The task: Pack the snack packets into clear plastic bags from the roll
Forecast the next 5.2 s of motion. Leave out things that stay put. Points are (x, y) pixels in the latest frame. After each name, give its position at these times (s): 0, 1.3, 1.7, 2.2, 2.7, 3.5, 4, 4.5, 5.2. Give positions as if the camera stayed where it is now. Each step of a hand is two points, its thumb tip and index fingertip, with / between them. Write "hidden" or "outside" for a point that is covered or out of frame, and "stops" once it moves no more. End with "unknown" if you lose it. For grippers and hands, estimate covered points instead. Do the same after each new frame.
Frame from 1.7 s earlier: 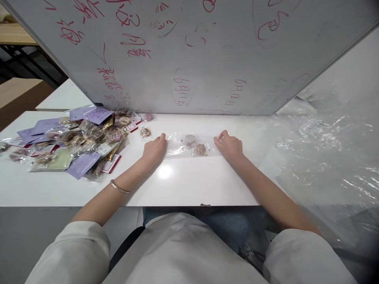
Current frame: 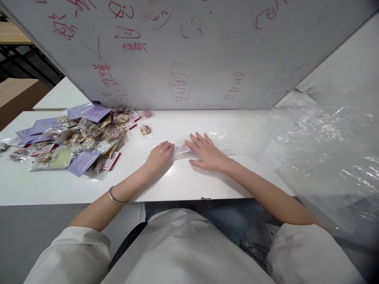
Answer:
clear plastic bag with snack packets inside: (185, 149) (184, 141) (182, 140) (187, 136) (189, 135) (345, 74) (289, 95) hidden hidden
left hand: (168, 154)/(175, 149) (186, 137)/(192, 136) (187, 134)/(188, 131) (189, 132)/(189, 129) (187, 130)/(187, 129) (197, 132)/(198, 134) (202, 131)/(202, 137) (210, 139)/(208, 144) unknown
right hand: (194, 156)/(188, 138) (189, 139)/(181, 131) (193, 134)/(183, 127) (195, 134)/(196, 117) (195, 134)/(192, 128) (343, 77)/(337, 67) (291, 87)/(291, 91) (321, 91)/(323, 90) (218, 114)/(209, 105)

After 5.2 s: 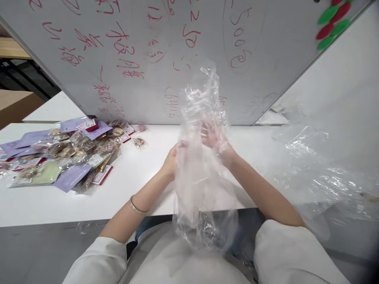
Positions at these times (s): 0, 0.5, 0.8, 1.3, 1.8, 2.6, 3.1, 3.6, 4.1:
clear plastic bag: (200, 177) (182, 170) (175, 168) (185, 158) (181, 165) (185, 162) stops
clear plastic bag: hidden (229, 149) (272, 141) (259, 146) stops
bunch of small pink and brown snack packets: (139, 137) (139, 137) (139, 137) (139, 137) (139, 137) (140, 136) (146, 130) (150, 130) (136, 148)
right hand: (204, 134)/(197, 125) (231, 124)/(232, 128) (217, 138)/(217, 141) (217, 150)/(219, 147) (183, 167)/(180, 152) (180, 164)/(179, 150) unknown

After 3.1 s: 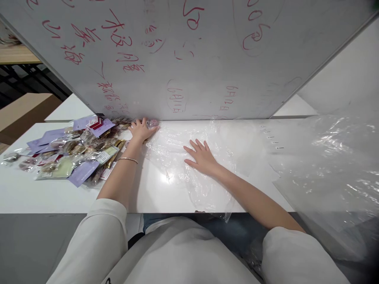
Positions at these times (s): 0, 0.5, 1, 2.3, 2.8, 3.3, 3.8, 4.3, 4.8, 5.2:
bunch of small pink and brown snack packets: (151, 126) (155, 126) (140, 145) (136, 142) (201, 151) (193, 166) (193, 166) (193, 166) (194, 164) (195, 158)
left hand: (159, 127)/(146, 120) (161, 124)/(154, 123) (137, 125)/(136, 119) (147, 142)/(138, 139) (209, 157)/(202, 147) (181, 189)/(183, 171) (152, 165)/(157, 163) (151, 152)/(151, 150) (173, 175)/(182, 161) (161, 154)/(165, 154)

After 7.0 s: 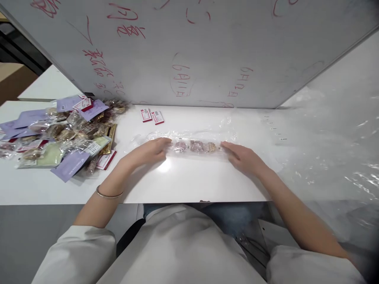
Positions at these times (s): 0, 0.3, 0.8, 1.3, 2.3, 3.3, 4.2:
clear plastic bag: (194, 146) (198, 143) (193, 146) (184, 145) (183, 139) (193, 146) hidden
bunch of small pink and brown snack packets: (197, 147) (200, 145) (200, 148) (191, 146) (187, 142) (196, 146) hidden
left hand: (166, 153)/(173, 144) (162, 136)/(161, 142) (189, 153)/(193, 139) (198, 161)/(199, 148) (179, 134)/(181, 133) (189, 153)/(195, 150) (195, 144)/(199, 146)
right hand: (233, 157)/(222, 145) (238, 140)/(237, 140) (228, 141)/(239, 143) (193, 153)/(189, 139) (195, 150)/(193, 140) (195, 165)/(190, 144) unknown

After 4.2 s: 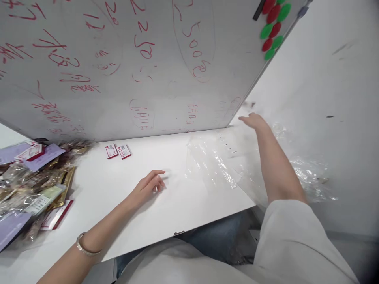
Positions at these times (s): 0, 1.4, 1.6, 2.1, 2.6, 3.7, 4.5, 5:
pair of red and white sachets: (118, 151) (118, 151) (118, 151) (118, 151) (115, 149) (166, 189) (165, 191) (168, 186)
clear plastic bag: (208, 162) (155, 174) (145, 182) (140, 195) (135, 197) (135, 197) (142, 185) (147, 177)
left hand: (160, 174)/(166, 174) (163, 198)/(166, 188) (168, 201)/(170, 184) (100, 164)/(90, 155) (116, 172)/(112, 161) (163, 194)/(170, 184) (134, 166)/(152, 166) (162, 193)/(171, 184)

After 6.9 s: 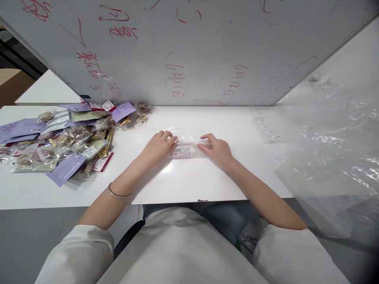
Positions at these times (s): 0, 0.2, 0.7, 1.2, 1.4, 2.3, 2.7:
pair of red and white sachets: (184, 151) (188, 152) (186, 148) (185, 146) (181, 139) (182, 132) (177, 132)
clear plastic bag: (185, 144) (181, 144) (186, 148) (182, 145) (178, 138) (182, 132) (175, 132)
left hand: (179, 147)/(179, 142) (182, 155)/(187, 148) (184, 152)/(187, 145) (175, 151)/(183, 136) (170, 143)/(176, 131) (177, 133)/(182, 126) (174, 130)/(174, 127)
right hand: (199, 144)/(201, 140) (196, 155)/(195, 141) (197, 147)/(200, 148) (198, 150)/(189, 136) (196, 140)/(186, 129) (194, 131)/(181, 115) (184, 133)/(182, 114)

